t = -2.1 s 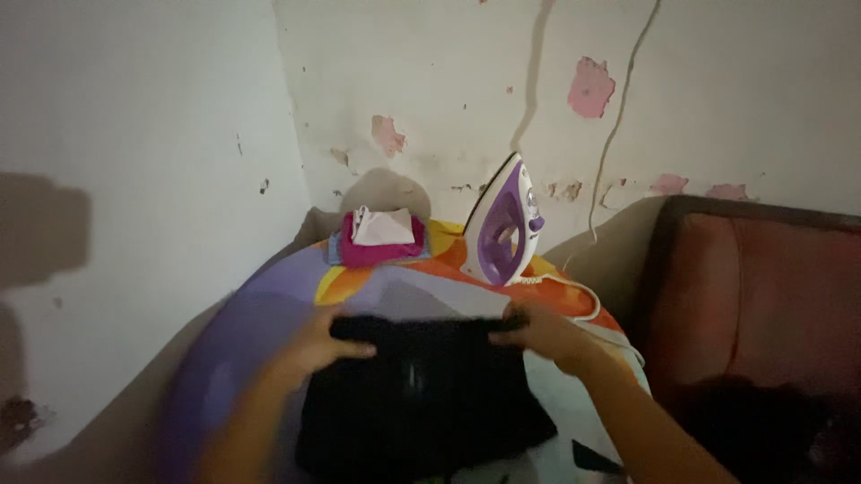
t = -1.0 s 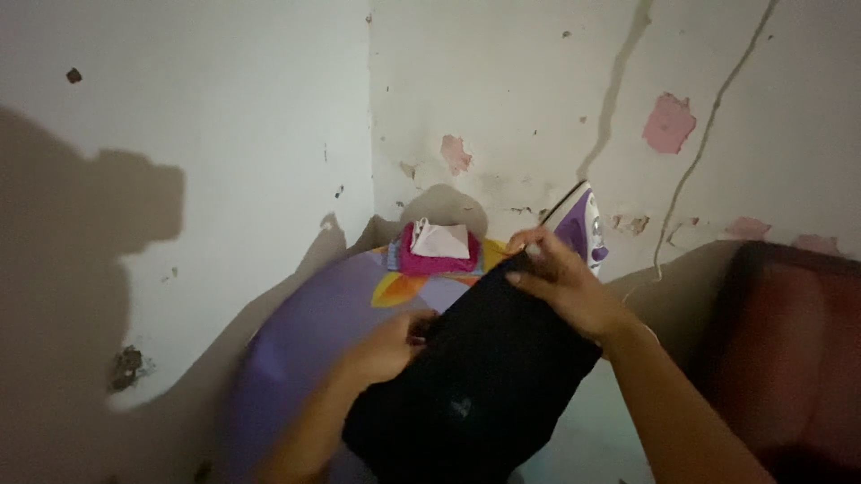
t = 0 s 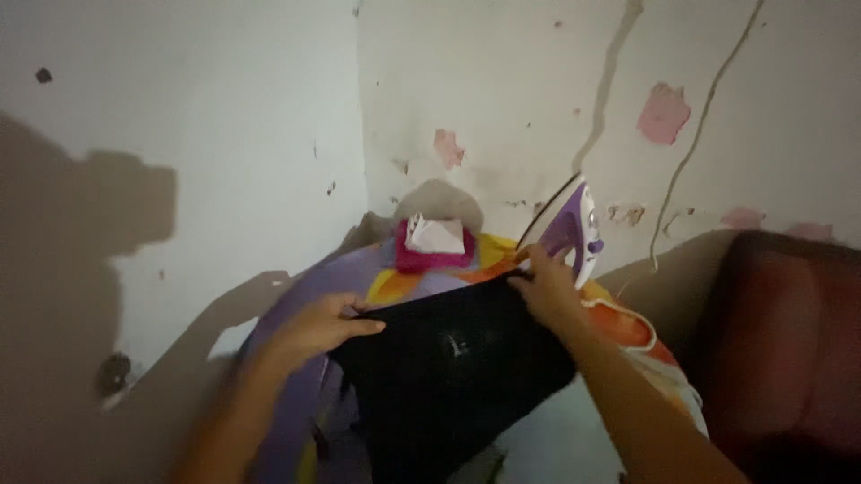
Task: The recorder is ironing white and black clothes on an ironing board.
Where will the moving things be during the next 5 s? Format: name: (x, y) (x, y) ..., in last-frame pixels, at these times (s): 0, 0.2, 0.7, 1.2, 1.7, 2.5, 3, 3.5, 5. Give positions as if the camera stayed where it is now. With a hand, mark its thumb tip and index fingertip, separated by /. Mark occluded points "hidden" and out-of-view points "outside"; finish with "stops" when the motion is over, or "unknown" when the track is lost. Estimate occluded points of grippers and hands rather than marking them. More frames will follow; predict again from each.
black shorts: (451, 370) (444, 390) (447, 385) (453, 385) (446, 389) (453, 356) (455, 358) (443, 387) (459, 381)
purple and white iron: (565, 235) (565, 235) (565, 235) (564, 241) (548, 257) (383, 253) (406, 258) (456, 278) (462, 307)
left hand: (380, 324)/(370, 313) (393, 327)/(380, 299) (460, 369)/(443, 329) (484, 348)/(454, 313) (401, 343)/(383, 339) (359, 337)/(352, 342) (362, 343)/(358, 346) (349, 340)/(342, 347) (359, 354)/(356, 362)
right hand: (512, 279)/(522, 259) (495, 307)/(499, 293) (505, 310)/(512, 305) (561, 271)/(579, 265) (507, 253)/(537, 247) (437, 315)/(453, 279) (449, 313)/(461, 286) (445, 313)/(458, 278) (454, 325)/(462, 285)

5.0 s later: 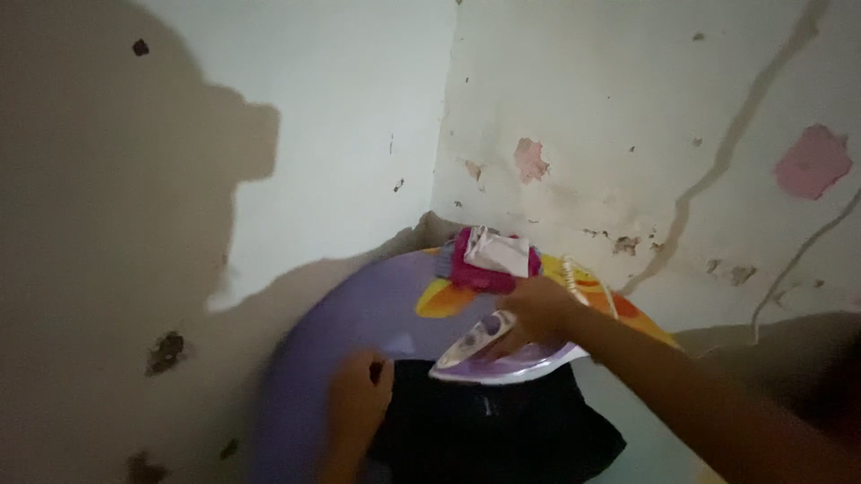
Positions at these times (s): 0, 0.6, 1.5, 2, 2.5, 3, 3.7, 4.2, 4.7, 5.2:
black shorts: (487, 423) (485, 427) (483, 425) (472, 430) (452, 282) (457, 401) (459, 411) (460, 412) (465, 416) (475, 431)
purple and white iron: (509, 350) (489, 353) (562, 328) (598, 330) (598, 330) (598, 330) (598, 330) (584, 328) (533, 303) (502, 346)
left hand: (388, 367)/(383, 374) (385, 361)/(378, 362) (392, 358)/(380, 363) (407, 378)/(396, 358) (375, 278)/(364, 253) (348, 465)/(384, 442) (398, 335)/(385, 329) (399, 335)/(381, 333) (395, 339)/(380, 336) (389, 342)/(370, 340)
right hand: (494, 364)/(510, 318) (496, 345)/(491, 314) (543, 332)/(559, 290) (515, 376)/(477, 337) (563, 304)/(565, 289) (569, 459)/(562, 444) (527, 338)/(515, 320) (580, 324)/(596, 291) (532, 302)/(539, 268) (498, 345)/(483, 305)

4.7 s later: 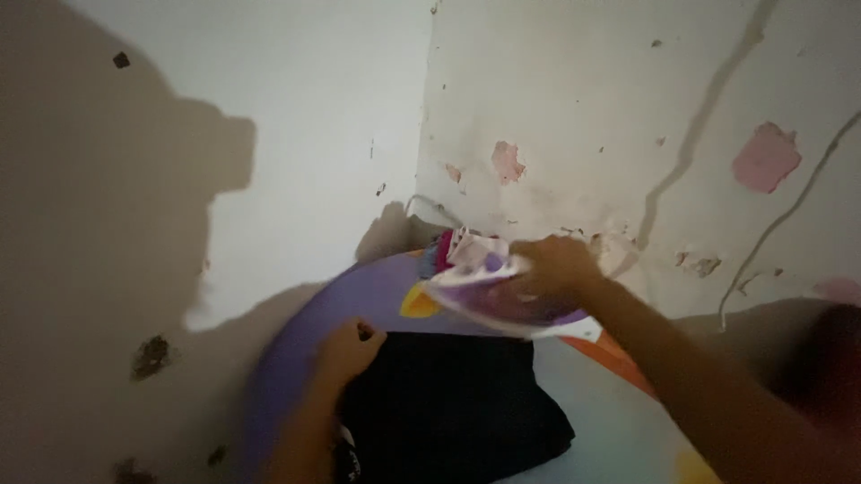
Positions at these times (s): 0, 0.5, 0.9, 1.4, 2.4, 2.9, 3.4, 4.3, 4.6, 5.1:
black shorts: (451, 407) (460, 420) (468, 424) (465, 424) (456, 419) (464, 419) (460, 416) (436, 416) (428, 415) (409, 427)
purple and white iron: (511, 296) (483, 338) (468, 342) (469, 338) (489, 327) (486, 330) (553, 320) (583, 343) stops
left hand: (382, 336)/(368, 335) (376, 339)/(358, 338) (368, 336)/(357, 340) (363, 336)/(353, 336) (359, 335)/(351, 340) (362, 340)/(350, 339) (365, 348)/(350, 337) (532, 422)/(515, 379) (442, 354)/(459, 346) (389, 396)/(348, 353)
right hand: (507, 294)/(514, 262) (477, 336)/(463, 300) (460, 340)/(452, 301) (459, 337)/(458, 299) (477, 332)/(486, 298) (477, 336)/(480, 295) (527, 317)/(549, 284) (543, 414)/(548, 432) (494, 386)/(493, 375) (439, 389)/(450, 377)

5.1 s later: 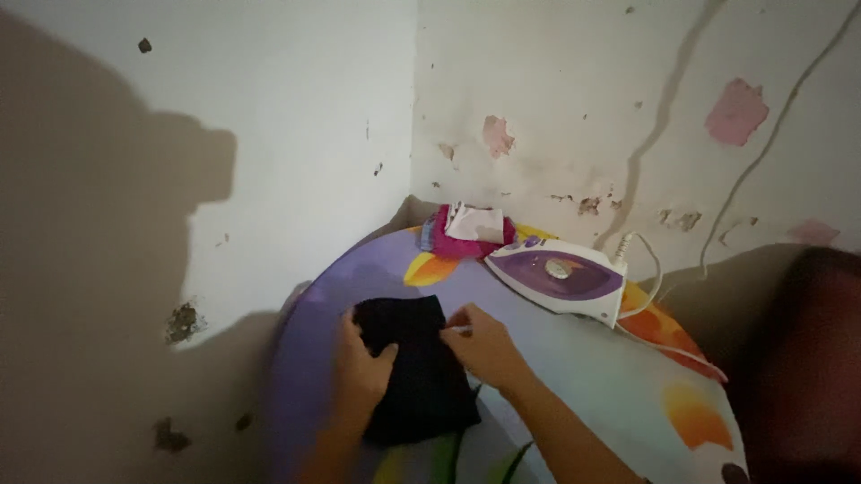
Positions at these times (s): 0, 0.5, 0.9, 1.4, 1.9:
black shorts: (414, 370) (443, 308) (443, 325) (436, 337) (402, 348)
left hand: (394, 345)/(355, 312) (392, 274)/(417, 291) (411, 377)/(417, 339) (411, 342)/(369, 318) (370, 350)/(368, 351)
right hand: (439, 333)/(447, 325) (450, 293)/(454, 270) (463, 387)/(452, 368) (464, 339)/(485, 306) (443, 356)/(448, 347)

